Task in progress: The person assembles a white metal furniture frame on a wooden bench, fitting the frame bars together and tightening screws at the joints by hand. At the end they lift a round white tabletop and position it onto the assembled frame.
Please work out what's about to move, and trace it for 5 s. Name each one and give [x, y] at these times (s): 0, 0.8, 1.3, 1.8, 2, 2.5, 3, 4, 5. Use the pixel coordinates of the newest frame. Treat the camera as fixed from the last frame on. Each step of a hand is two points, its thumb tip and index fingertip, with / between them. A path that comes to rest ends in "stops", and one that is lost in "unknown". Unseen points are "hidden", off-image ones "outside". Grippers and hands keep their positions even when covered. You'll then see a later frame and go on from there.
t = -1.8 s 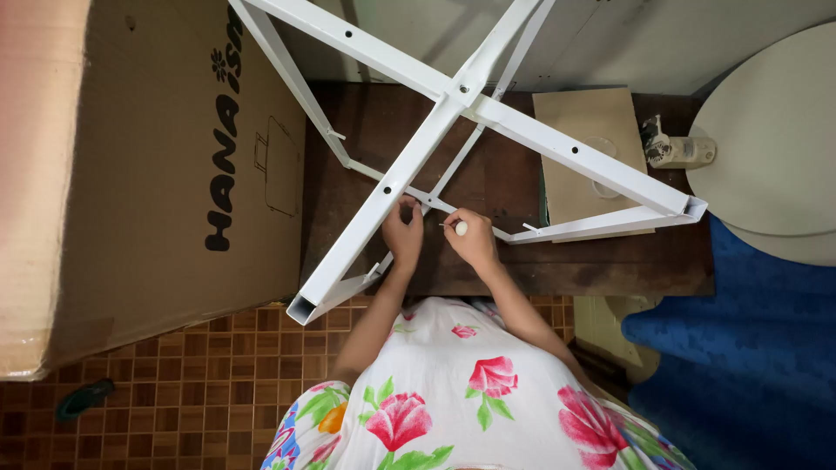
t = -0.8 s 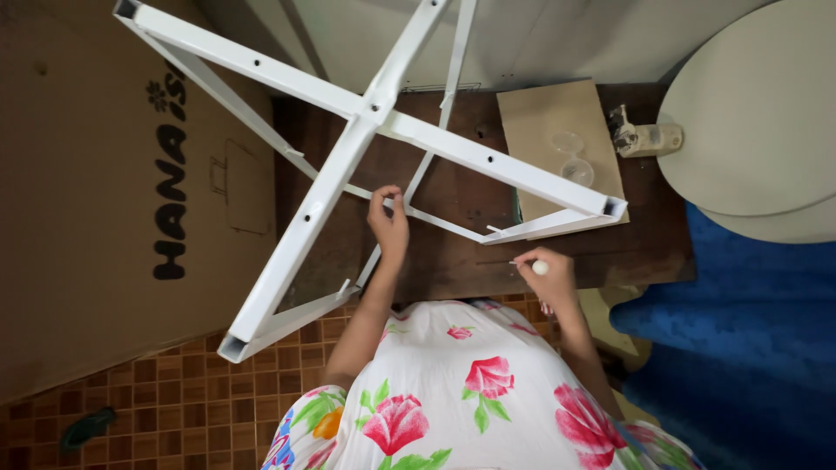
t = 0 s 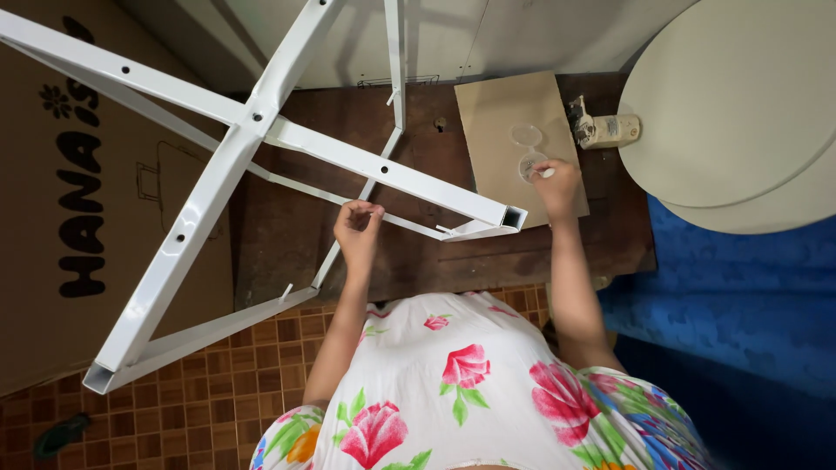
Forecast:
white metal rectangular frame: [257, 117] [257, 117] [257, 117] [257, 117] [257, 117] [257, 117] [257, 117] [272, 115] [336, 165]
white metal rectangular frame: [280, 131] [280, 131] [280, 131] [280, 131] [280, 131] [280, 131] [280, 131] [293, 135] [321, 199]
screwdriver with red and white handle: [549, 174] [547, 179] [547, 183] [558, 176] [550, 219] [495, 168] [504, 173] [470, 209] [470, 209]
left hand: [381, 208]/[370, 206] [437, 202]/[432, 191] [416, 212]/[411, 197] [364, 243]/[361, 235] [365, 253]/[363, 245] [365, 299]/[367, 295] [246, 333]/[237, 326] [198, 352]/[234, 318] [108, 306]/[167, 281]
right hand: [534, 175]/[536, 169] [454, 213]/[453, 198] [526, 173]/[530, 172] [545, 172]/[549, 170] [557, 173]/[556, 172] [489, 204]/[491, 204] [505, 206]/[504, 190] [495, 240]/[486, 226] [552, 218]/[530, 207]

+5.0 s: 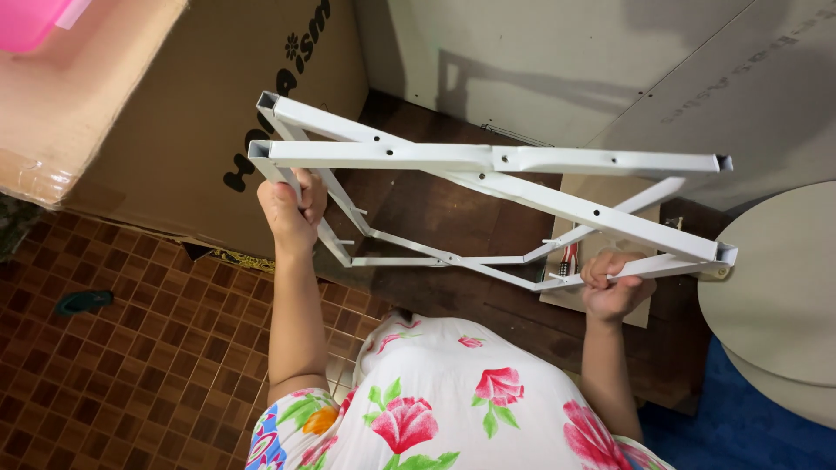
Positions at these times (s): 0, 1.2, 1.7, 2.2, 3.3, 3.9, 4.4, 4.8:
white metal rectangular frame: [503, 159] [389, 54] [307, 65] [277, 6] outside stops
white metal rectangular frame: [486, 179] [741, 255] [703, 85] [606, 68] [452, 238] [570, 334] [536, 84] [512, 63]
left hand: [274, 193]/[304, 197] [235, 226]/[268, 235] [238, 274]/[270, 270] [253, 199]/[275, 209] [418, 192]/[413, 164] [428, 78]/[436, 36] [594, 141]/[627, 90] [610, 172]/[646, 148]
right hand: [636, 284]/[612, 269] [801, 407]/[757, 371] [693, 332]/[659, 320] [616, 291]/[599, 280] [752, 392]/[693, 371] [564, 329]/[564, 315] [558, 325]/[548, 314] [590, 318]/[593, 308]

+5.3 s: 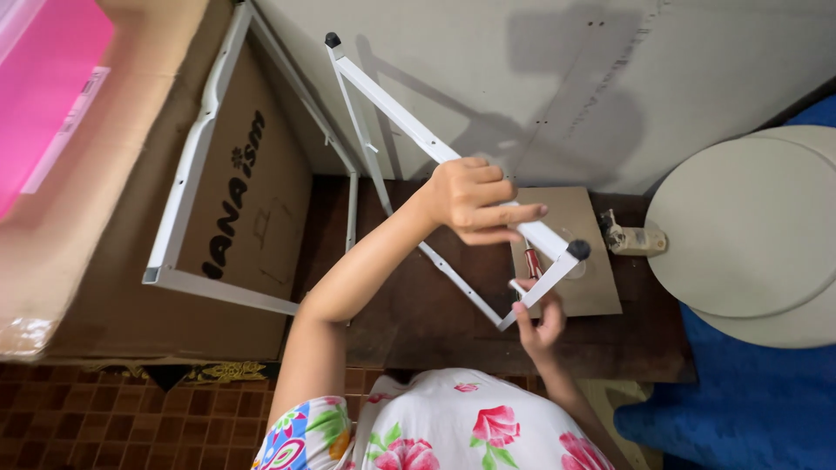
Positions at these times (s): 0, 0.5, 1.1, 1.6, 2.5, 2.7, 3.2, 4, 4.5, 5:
white metal rectangular frame: [435, 145] [444, 160] [439, 175] [434, 178] [442, 177] [464, 188] [467, 199] [460, 210] [466, 204] [465, 203]
black screw-in foot cap: [332, 40] [388, 31] [381, 50] [373, 43] [370, 49] [381, 57] hidden hidden hidden [380, 74]
left hand: [522, 232]/[542, 206] [478, 161]/[480, 143] [378, 23]/[398, 16] [376, 31]/[380, 31] [377, 36]/[372, 35] [389, 55]/[378, 47] [385, 66]/[357, 75] [384, 90]/[354, 69] [369, 83]/[363, 95] [364, 69]/[393, 68]
right hand: [516, 301]/[527, 283] [481, 327]/[485, 321] [472, 340]/[481, 334] [481, 337]/[488, 339] [487, 341]/[498, 343] [512, 344]/[517, 346] [525, 350]/[530, 354] [517, 357]/[527, 363] [520, 353]/[533, 358] [520, 350]/[527, 356]

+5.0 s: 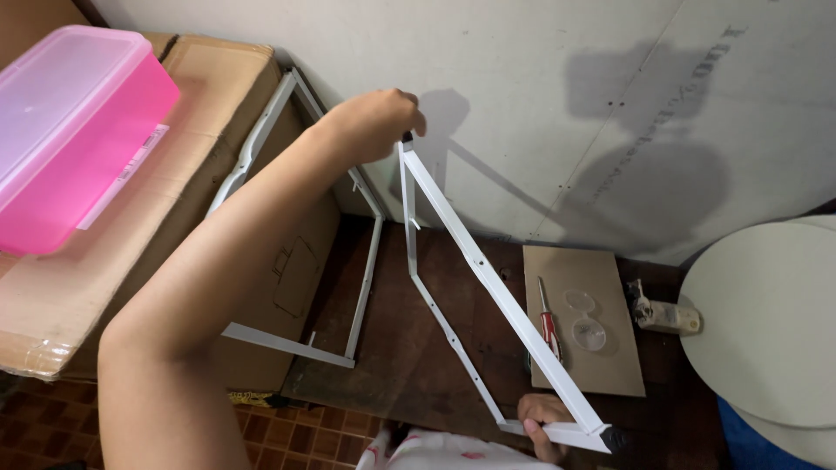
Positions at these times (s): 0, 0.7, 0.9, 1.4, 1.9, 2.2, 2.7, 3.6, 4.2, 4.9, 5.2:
white metal rectangular frame: [479, 264] [469, 261] [467, 260] [471, 250] [479, 250] [485, 252] [513, 288] [503, 286] [505, 281] [506, 295] [508, 296]
black screw-in foot cap: [408, 136] hidden hidden hidden hidden hidden [431, 152] [415, 157] [411, 155] [415, 159] [416, 162]
left hand: [393, 131]/[420, 131] [409, 129]/[384, 126] [400, 128]/[412, 129] [409, 125]/[384, 115] [413, 126]/[399, 125] [420, 125]/[402, 129] [441, 150]/[426, 157] [410, 149]/[432, 160] [404, 162]/[424, 149] [408, 168]/[433, 167] [413, 168]/[433, 173]
right hand: [526, 422]/[533, 430] [517, 424]/[527, 429] [514, 419]/[523, 428] [517, 413]/[524, 420] [520, 414]/[527, 420] [541, 416]/[534, 415] [614, 443]/[597, 431] [426, 164]/[427, 161] [413, 147]/[419, 145] [413, 168]/[410, 150] [419, 167]/[409, 160]

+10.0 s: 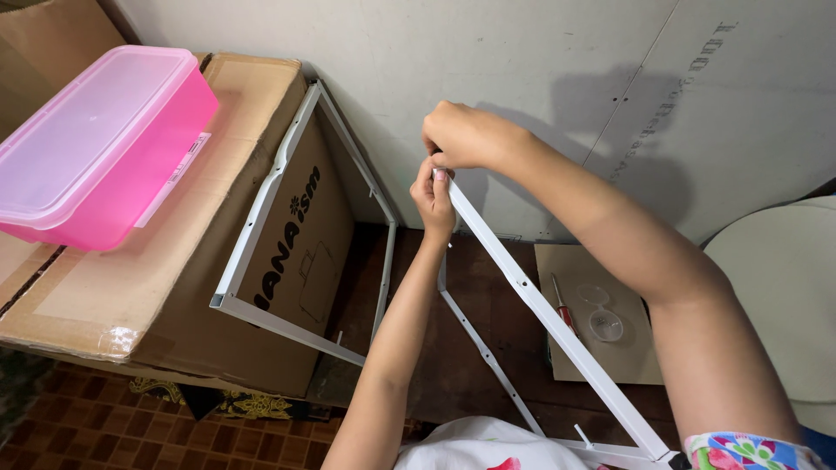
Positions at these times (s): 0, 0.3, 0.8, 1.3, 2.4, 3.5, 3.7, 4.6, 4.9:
white metal rectangular frame: [522, 283] [523, 285] [523, 284] [517, 287] [495, 287] [501, 307] [478, 291] [513, 245] [550, 273]
black screw-in foot cap: [438, 155] [438, 155] [437, 157] [503, 161] [597, 320] [597, 320] [597, 320] [597, 320] hidden
left hand: [440, 171]/[448, 166] [440, 173]/[446, 162] [440, 168]/[448, 169] [438, 173]/[445, 158] [426, 171]/[435, 168] [356, 460]/[334, 439] [363, 466]/[341, 451] [551, 434]/[523, 438] outside
right hand: [444, 162]/[443, 157] [449, 160]/[430, 161] [448, 163]/[437, 157] [503, 167]/[494, 166] [621, 332]/[607, 332] [632, 208]/[639, 190] [573, 188]/[579, 163] [515, 414]/[535, 415] outside/[573, 465]

